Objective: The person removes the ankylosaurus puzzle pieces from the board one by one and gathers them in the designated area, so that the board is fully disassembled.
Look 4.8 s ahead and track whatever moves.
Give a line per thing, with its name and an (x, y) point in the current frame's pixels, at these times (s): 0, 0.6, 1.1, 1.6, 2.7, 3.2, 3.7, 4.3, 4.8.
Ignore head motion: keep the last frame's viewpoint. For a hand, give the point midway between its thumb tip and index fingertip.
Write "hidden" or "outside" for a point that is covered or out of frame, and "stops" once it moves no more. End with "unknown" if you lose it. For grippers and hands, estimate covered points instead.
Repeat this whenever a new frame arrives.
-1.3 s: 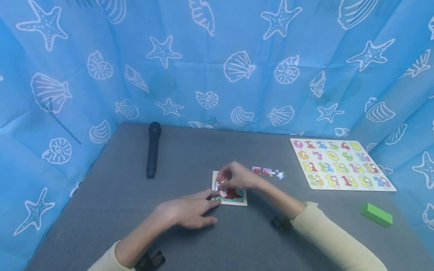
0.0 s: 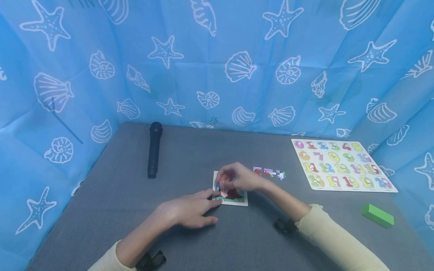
blue and white edge puzzle piece: (220, 186) (229, 182) (255, 178) (259, 181) stops
right hand: (223, 185) (232, 181) (258, 177) (264, 181) (261, 181) (261, 181) (259, 182) (244, 182) (233, 186)

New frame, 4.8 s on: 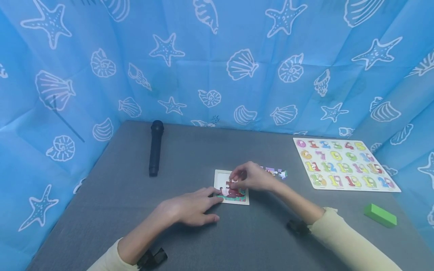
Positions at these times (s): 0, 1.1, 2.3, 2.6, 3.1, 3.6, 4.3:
red-brown dinosaur body puzzle piece: (231, 186) (232, 186) (233, 185) (237, 183) (257, 180) (273, 182) (273, 183)
right hand: (235, 185) (235, 185) (237, 184) (241, 181) (262, 179) (279, 180) (277, 181)

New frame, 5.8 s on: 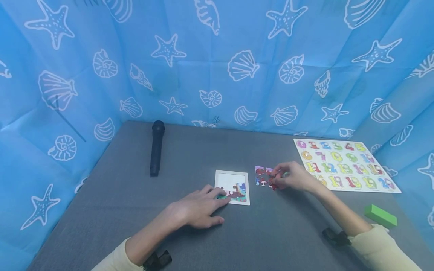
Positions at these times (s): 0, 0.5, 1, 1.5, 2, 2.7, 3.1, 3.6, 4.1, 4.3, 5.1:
right hand: (275, 181) (261, 182) (242, 185) stops

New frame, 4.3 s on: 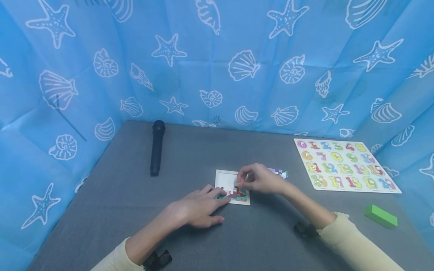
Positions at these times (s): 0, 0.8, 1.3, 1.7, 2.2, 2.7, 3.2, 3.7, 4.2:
blue and orange edge puzzle piece: (241, 187) (240, 187) (242, 185) (258, 185) (281, 184) (287, 184) stops
right hand: (243, 186) (242, 186) (245, 183) (260, 182) (283, 180) (288, 181) (287, 183) stops

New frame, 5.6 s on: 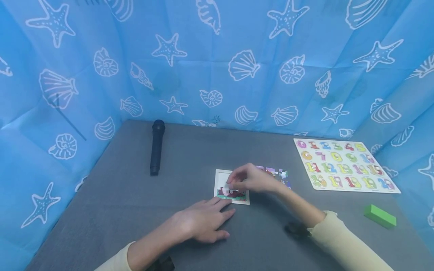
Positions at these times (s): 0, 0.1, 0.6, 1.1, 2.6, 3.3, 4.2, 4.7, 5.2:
green corner puzzle piece with dinosaur tail: (222, 194) (222, 194) (221, 194) (222, 194) (245, 189) (261, 193) (261, 194) stops
right hand: (234, 187) (230, 189) (227, 192) (227, 192) (250, 185) (266, 190) (266, 192) (263, 192) (253, 191)

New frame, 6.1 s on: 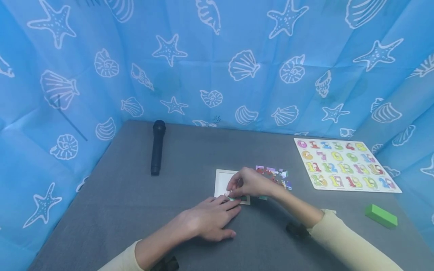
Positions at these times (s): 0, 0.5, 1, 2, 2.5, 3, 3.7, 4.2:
green edge puzzle piece with dinosaur legs: (233, 196) (232, 195) (232, 194) (260, 186) (274, 190) (276, 196) stops
right hand: (234, 195) (234, 195) (233, 193) (262, 183) (277, 188) (277, 194) stops

